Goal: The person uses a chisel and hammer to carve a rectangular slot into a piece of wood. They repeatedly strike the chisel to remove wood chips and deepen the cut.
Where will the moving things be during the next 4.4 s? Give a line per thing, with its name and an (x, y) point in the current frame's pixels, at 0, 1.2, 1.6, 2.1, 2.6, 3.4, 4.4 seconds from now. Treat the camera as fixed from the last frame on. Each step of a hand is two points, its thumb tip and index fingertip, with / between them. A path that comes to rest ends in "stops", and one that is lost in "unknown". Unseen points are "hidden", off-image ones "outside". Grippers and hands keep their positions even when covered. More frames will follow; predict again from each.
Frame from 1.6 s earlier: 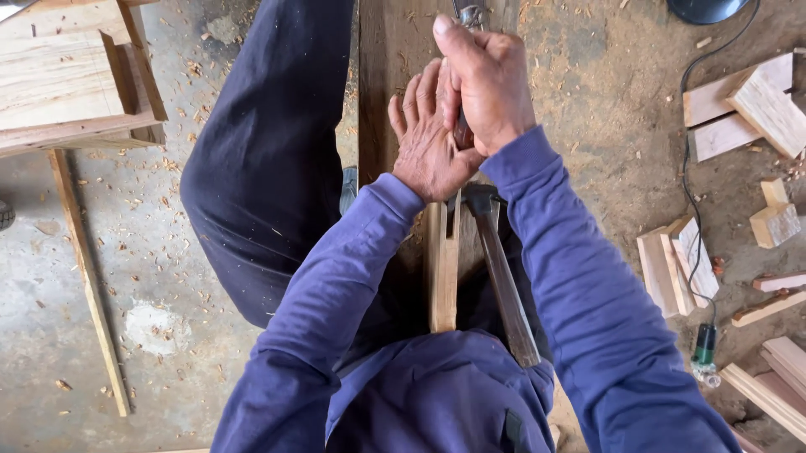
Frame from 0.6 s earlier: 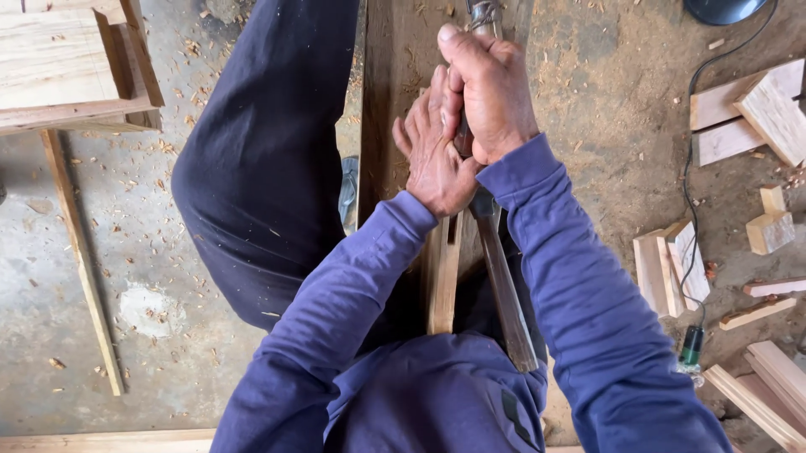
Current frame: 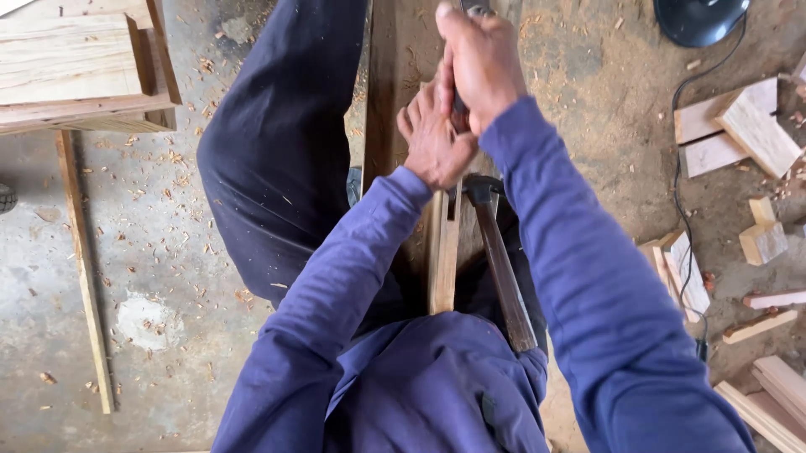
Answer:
chisel with brown handle: (460, 116) (476, 96) (474, 95) (459, 217) (458, 206) (490, 256) (483, 181)
claw hammer: (496, 249) (664, 54) (690, 73) (574, 152) (641, 264) (566, 265) (603, 268)
left hand: (487, 132)/(445, 61) (512, 102)/(498, 96) (504, 104)/(492, 101) (502, 217)/(478, 200) (510, 223)/(484, 217) (503, 274)/(508, 255) (527, 203)/(500, 198)
right hand: (445, 7)/(449, 57) (606, 55)/(620, 63) (580, 56)/(566, 27) (547, 194)/(561, 187) (577, 295)/(593, 278) (565, 297)/(564, 294) (599, 289)/(565, 282)

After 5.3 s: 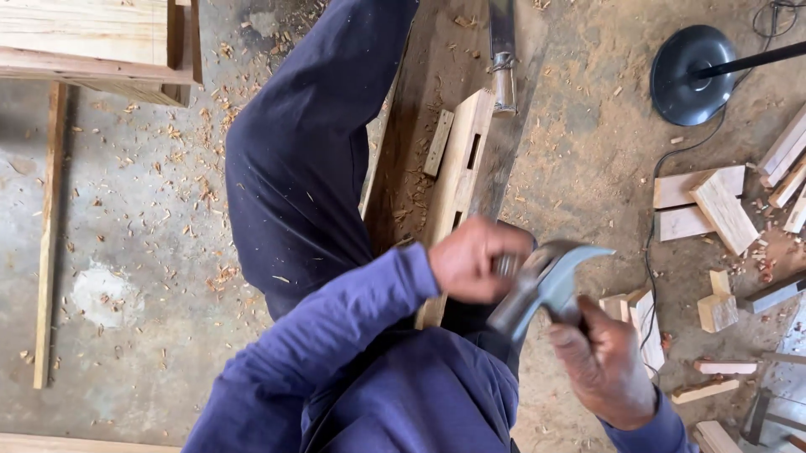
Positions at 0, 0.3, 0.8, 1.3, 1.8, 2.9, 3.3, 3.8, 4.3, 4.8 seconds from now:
chisel with brown handle: (506, 266) (507, 188) (478, 231) (502, 274) (507, 278) (501, 120) (495, 126) (500, 236) (499, 118) (496, 185)
claw hammer: (560, 302) (643, 325) (606, 332) (697, 363) (685, 341) (606, 185) (560, 136) (586, 172) (602, 236) (641, 265)
left hand: (524, 263)/(520, 251) (558, 211)/(514, 205) (522, 259)/(496, 250) (536, 297)/(507, 282) (530, 300)/(524, 280) (541, 142)/(515, 149) (536, 138)/(515, 139) (536, 218)/(503, 213) (544, 125)/(517, 140) (532, 213)/(520, 191)
right hand: (556, 329)/(563, 328) (629, 347)/(605, 320) (597, 359)/(573, 332) (600, 358)/(605, 335) (564, 329)/(578, 327) (615, 195)/(598, 224) (588, 128)/(588, 154) (581, 168)/(578, 211) (617, 223)/(583, 256) (637, 283)/(606, 285)

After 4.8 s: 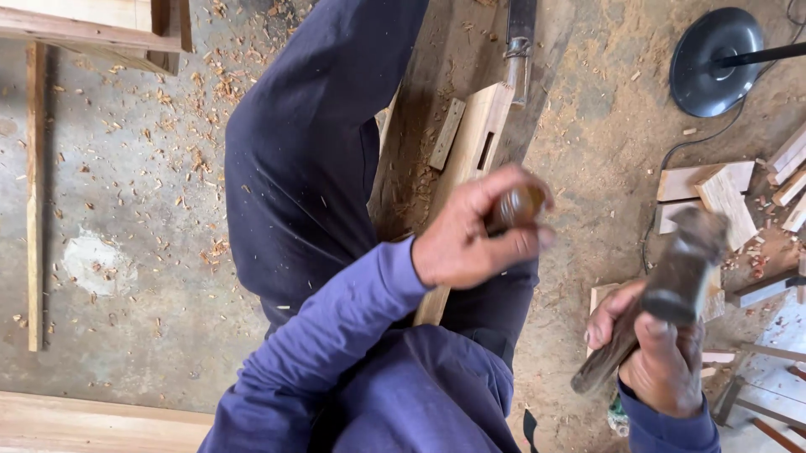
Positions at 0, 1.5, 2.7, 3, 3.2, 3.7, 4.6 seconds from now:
chisel with brown handle: (514, 208) (522, 214) (498, 233) (504, 245) (485, 163) (483, 176) (478, 198)
claw hammer: (657, 296) (654, 343) (603, 289) (608, 321) (553, 256) (547, 268) (588, 290)
left hand: (551, 242)/(541, 217) (560, 255)/(539, 235) (543, 263)/(515, 249) (540, 270)/(517, 253) (518, 208)/(503, 199) (526, 265)/(528, 232) (524, 229)/(500, 211)
right hand: (652, 317)/(616, 309) (646, 389)/(614, 357) (598, 331)/(584, 329) (600, 346)/(595, 316) (546, 299)/(558, 309) (551, 304)/(562, 302) (585, 330)/(568, 332)

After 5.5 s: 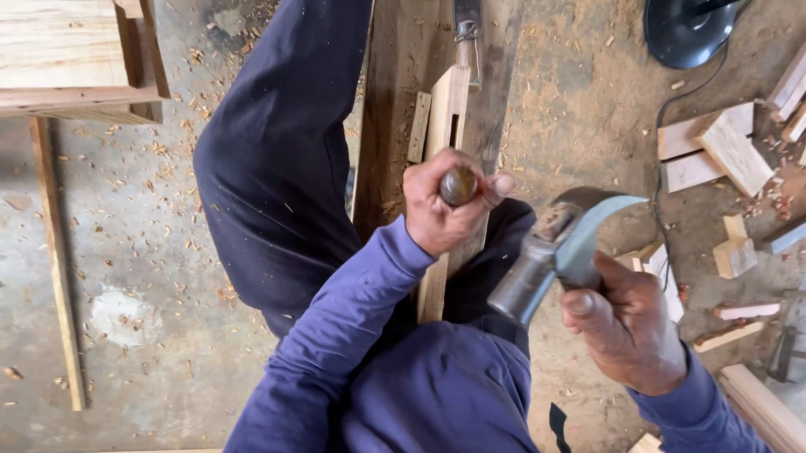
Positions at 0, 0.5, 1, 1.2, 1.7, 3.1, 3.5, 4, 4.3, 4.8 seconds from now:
chisel with brown handle: (457, 186) (489, 124) (462, 102) (463, 96) (480, 86) (472, 102) (473, 150) (461, 90) (482, 111) (476, 118)
claw hammer: (573, 264) (592, 236) (568, 212) (569, 210) (586, 204) (589, 98) (554, 139) (597, 184) (598, 175) (570, 125)
left hand: (512, 190)/(487, 185) (533, 161)/(510, 125) (506, 101)/(489, 99) (505, 96)/(485, 107) (530, 91)/(505, 99) (514, 113)/(496, 109) (522, 147)/(505, 131) (511, 91)/(486, 102) (533, 120)/(500, 125) (524, 124)/(510, 110)
right hand: (574, 300)/(562, 298) (601, 263)/(569, 261) (580, 227)/(558, 248) (577, 222)/(558, 245) (596, 219)/(567, 238) (547, 70)/(564, 122) (551, 124)/(559, 172) (614, 161)/(581, 208) (615, 151)/(583, 199) (567, 113)/(565, 162)

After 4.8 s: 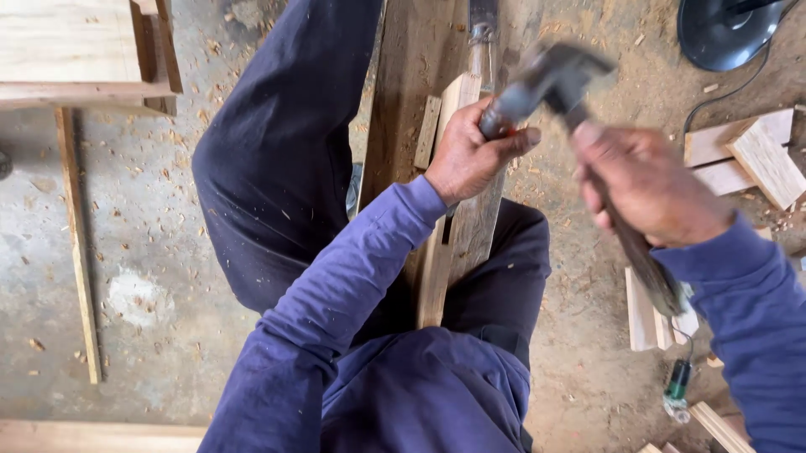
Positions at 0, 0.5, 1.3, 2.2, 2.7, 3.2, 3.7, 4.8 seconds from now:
chisel with brown handle: (491, 126) (480, 135) (481, 308) (454, 368) (453, 338) (461, 318) (454, 356) (441, 340)
claw hammer: (592, 145) (567, 144) (493, 186) (495, 230) stops
left hand: (543, 136)/(529, 119) (531, 139)/(511, 133) (503, 320)/(521, 287) (458, 349)/(451, 307) (470, 380)/(456, 286) (452, 412)/(450, 305) outside/(461, 315) (452, 414)/(465, 290)
right hand: (589, 132)/(584, 181) (564, 124)/(568, 178) (487, 244)/(492, 229) (467, 328)/(438, 352) (462, 292)/(445, 326) (467, 321)/(440, 340) (471, 319)/(437, 346) (453, 292)/(428, 282)

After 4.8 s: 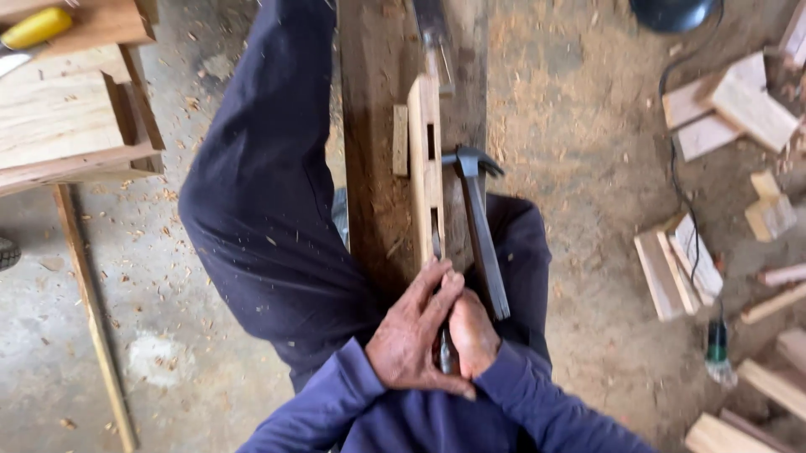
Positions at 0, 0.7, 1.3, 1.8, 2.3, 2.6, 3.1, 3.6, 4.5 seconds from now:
chisel with brown handle: (445, 330) (448, 325) (442, 318) (464, 314) (455, 319) (452, 309) (470, 282) (453, 324) (445, 326)
left hand: (468, 400)/(455, 275) (483, 422)/(465, 291) (463, 408)/(463, 287) (476, 419)/(481, 320) (486, 424)/(475, 296) (479, 421)/(471, 288) (515, 339)/(476, 230) (493, 401)/(474, 291) (485, 434)/(479, 312)
right hand: (450, 283)/(425, 278) (462, 285)/(420, 287) (459, 273)/(422, 273) (473, 302)/(443, 299) (470, 287)/(438, 284) (467, 279)/(436, 284) (455, 263)/(433, 275) (457, 300)/(434, 290) (458, 291)/(416, 289)

